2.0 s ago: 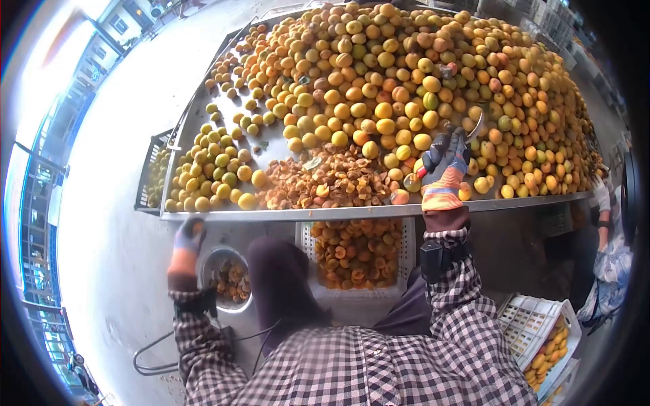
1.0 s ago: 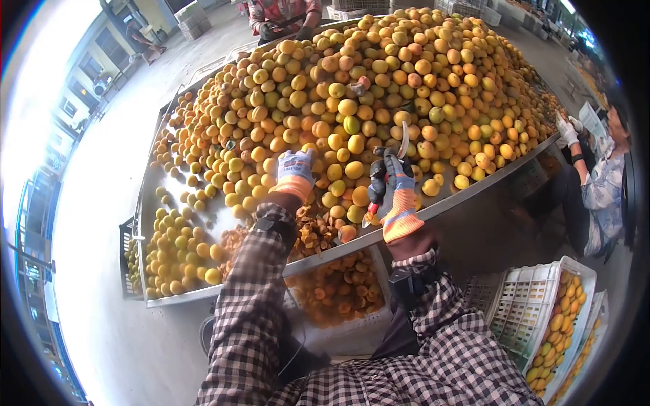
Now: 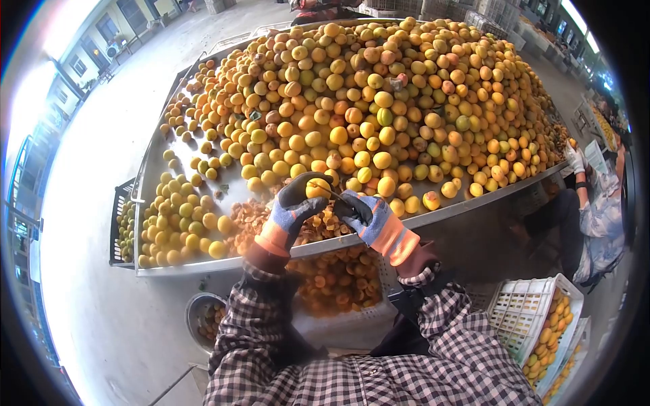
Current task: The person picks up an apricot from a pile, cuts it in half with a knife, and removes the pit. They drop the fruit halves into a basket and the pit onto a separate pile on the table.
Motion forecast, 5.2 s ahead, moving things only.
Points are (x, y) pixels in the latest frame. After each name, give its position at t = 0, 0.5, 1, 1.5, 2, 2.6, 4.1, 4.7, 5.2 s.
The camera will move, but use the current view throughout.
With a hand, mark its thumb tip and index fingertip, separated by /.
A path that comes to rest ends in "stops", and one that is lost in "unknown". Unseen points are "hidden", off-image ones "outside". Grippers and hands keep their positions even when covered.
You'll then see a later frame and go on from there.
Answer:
curved knife with red handle: (335, 195) (332, 193) (330, 195) (329, 197) (333, 196) hidden (408, 159) (421, 159) (411, 160)
yellow-orange apricot: (318, 189) (318, 188) (316, 185) (318, 190) (319, 188) (319, 188) (334, 205) (355, 219) hidden
left hand: (325, 201)/(325, 178) (320, 196)/(330, 179) (308, 186)/(326, 174) (309, 189)/(325, 181) (305, 185)/(326, 179) (306, 186)/(320, 187) (342, 214)/(344, 191) (370, 226)/(367, 204) (360, 225)/(365, 206)
right hand: (341, 215)/(337, 200) (328, 216)/(329, 202) (333, 217)/(331, 200) (330, 220)/(328, 205) (324, 219)/(328, 201) (331, 216)/(331, 201) (385, 176)/(377, 168) (398, 169)/(387, 158) (400, 159)/(387, 160)

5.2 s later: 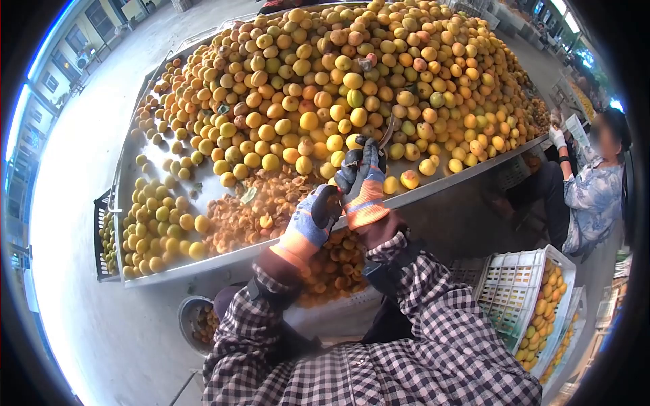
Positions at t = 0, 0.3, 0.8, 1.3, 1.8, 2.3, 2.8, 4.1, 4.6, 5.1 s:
curved knife with red handle: (384, 138) (375, 149) (404, 126) (330, 145) (319, 132) (331, 134) (320, 134) (313, 145) (413, 237) (341, 224)
golden apricot: hidden hidden hidden hidden hidden (288, 186) (303, 202) (273, 210) (312, 217) (313, 220)
left hand: (337, 210)/(340, 190) (333, 207)/(338, 188) (310, 193)/(309, 187) (329, 210)/(334, 201) (301, 196)/(305, 184) (301, 196)/(288, 172) (311, 213)/(300, 186) (289, 218)/(287, 193) (328, 230)/(325, 199) (324, 236)/(320, 201)
right hand: (372, 138)/(359, 141) (366, 145)/(356, 149) (392, 126)/(380, 127) (324, 152)/(333, 139) (319, 150)/(322, 133) (314, 150)/(323, 137) (313, 149)/(318, 130) (316, 168)/(309, 160) (415, 251)/(408, 229) (344, 241)/(336, 218)

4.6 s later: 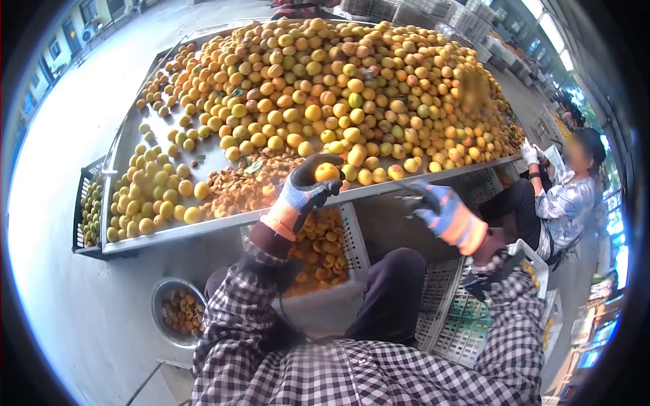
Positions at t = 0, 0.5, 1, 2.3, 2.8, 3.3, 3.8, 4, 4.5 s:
curved knife with red handle: (408, 197) (347, 186) (330, 188) hidden hidden hidden hidden (318, 159) (318, 161)
golden apricot: (327, 174) (326, 176) (325, 176) (310, 143) (309, 141) (310, 148) (301, 147) (309, 149) (308, 151)
left hand: (341, 184)/(338, 161) (336, 189)/(333, 164) (336, 186)/(329, 165) (310, 142)/(315, 138) (310, 143)/(314, 139) (302, 143)/(312, 146) (296, 144)/(302, 147) (310, 149)/(310, 149) (314, 149)/(314, 146)
right hand: (410, 209)/(404, 190) (349, 201)/(343, 181) (336, 200)/(329, 188) (309, 173)/(307, 150) (309, 169)/(313, 154) (314, 174)/(325, 145) (305, 172)/(316, 136) (310, 173)/(317, 135) (310, 174)/(310, 141)

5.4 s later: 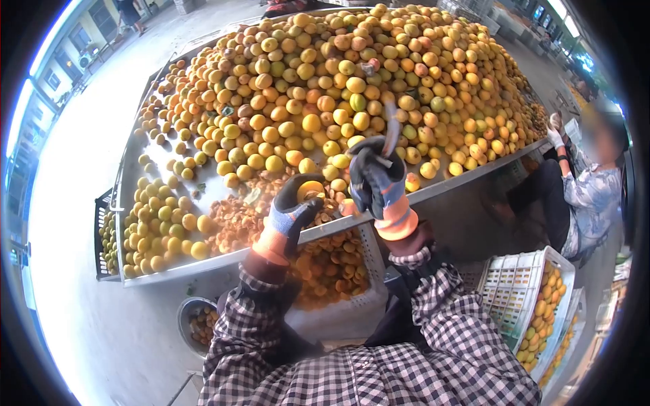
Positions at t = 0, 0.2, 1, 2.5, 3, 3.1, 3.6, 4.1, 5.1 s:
curved knife with red handle: (389, 142) (414, 145) (392, 136) (391, 138) (386, 158) (386, 159) (414, 128) (351, 189) (369, 160)
golden apricot: (311, 191) (334, 204) (332, 207) (333, 200) hidden hidden hidden hidden hidden
reddish apricot: (348, 207) (348, 207) (348, 207) (348, 207) (348, 207) (348, 207) (348, 207) (336, 201) (311, 189)
left hand: (321, 200)/(319, 182) (341, 211)/(343, 196) (342, 216)/(342, 195) (345, 210)/(340, 187) (347, 212)/(347, 188) (344, 210)/(343, 189) (310, 193)/(303, 183) (353, 242)/(361, 231) (317, 198)/(315, 183)
right hand: (359, 161)/(351, 154) (388, 146)/(373, 141) (375, 143)/(359, 141) (378, 137)/(361, 138) (373, 149)/(364, 156) (374, 150)/(365, 160) (397, 125)/(393, 128) (352, 205)/(358, 188) (373, 180)/(373, 162)

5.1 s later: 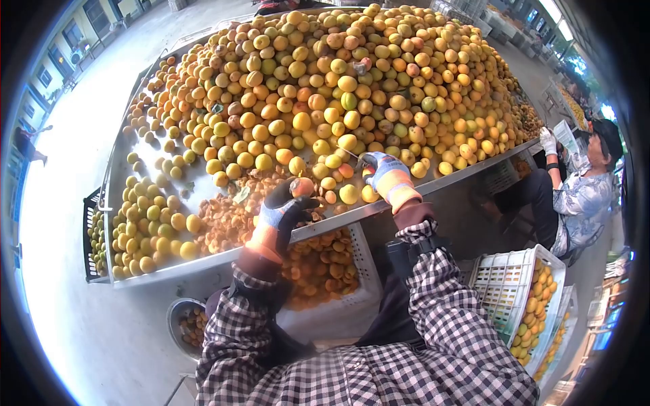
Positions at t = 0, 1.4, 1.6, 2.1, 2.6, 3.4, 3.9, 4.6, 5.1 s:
curved knife with red handle: (360, 159) (333, 176) (335, 173) (318, 150) (330, 171) (321, 161) (161, 325) (310, 228) (469, 234)
reddish apricot: (302, 188) (288, 178) (292, 182) (281, 175) (277, 180) (174, 221) (155, 353) hidden hidden
soft orange apricot: hidden (300, 197) (302, 202) (292, 201) (288, 208) (196, 252) (169, 362) hidden hidden
pinkish apricot: hidden hidden hidden hidden hidden (312, 175) (169, 334) hidden hidden
left hand: (308, 197)/(306, 181) (288, 182)/(296, 175) (290, 184)/(300, 178) (271, 178)/(290, 172) (267, 181)/(284, 177) (161, 239)/(179, 221) (152, 355)/(155, 350) (170, 351)/(170, 343) (175, 303)/(178, 291)
right hand: (364, 179)/(363, 160) (339, 188)/(341, 172) (336, 181)/(339, 168) (319, 162)/(322, 153) (329, 183)/(330, 169) (308, 200)/(308, 169) (180, 347)/(163, 324) (304, 256)/(297, 236) (455, 250)/(455, 234)

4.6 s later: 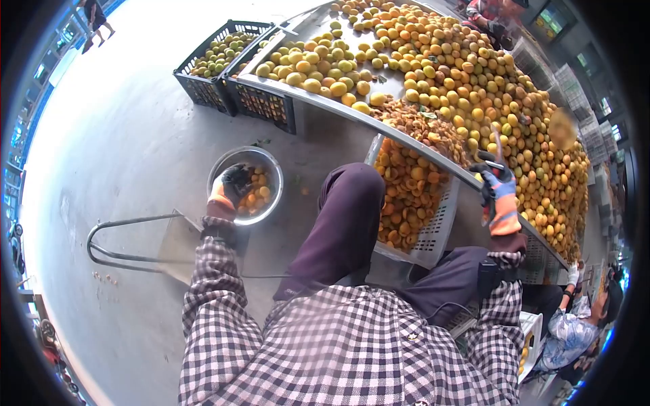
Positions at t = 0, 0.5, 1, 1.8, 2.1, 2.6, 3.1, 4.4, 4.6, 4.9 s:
curved knife with red handle: (498, 154) (538, 245) (522, 203) (511, 175) (518, 160) (513, 162) (506, 155) (514, 151) (496, 156) (506, 165)
yellow apricot: hidden hidden (483, 178) (483, 178) (468, 159) (472, 164) (466, 171) (469, 159) (459, 158) (458, 154)
yellow-green apricot: hidden hidden hidden hidden hidden hidden hidden (504, 144) (482, 141) (482, 140)
left hand: (234, 169)/(242, 164) (322, 127)/(328, 124) (476, 154)/(476, 151) (496, 157)/(492, 152) (492, 160)/(488, 150) (494, 162)/(492, 155) (489, 155)/(485, 154) (485, 127)/(493, 141) (476, 132)/(484, 142) (478, 131)/(481, 135)
right hand: (479, 168)/(480, 156) (526, 250)/(530, 240) (516, 209)/(521, 204) (503, 178)/(507, 175) (514, 168)/(521, 163) (506, 171)/(514, 165) (500, 153)/(505, 149) (505, 149)/(507, 144) (489, 157)/(496, 145) (509, 174)/(510, 166)

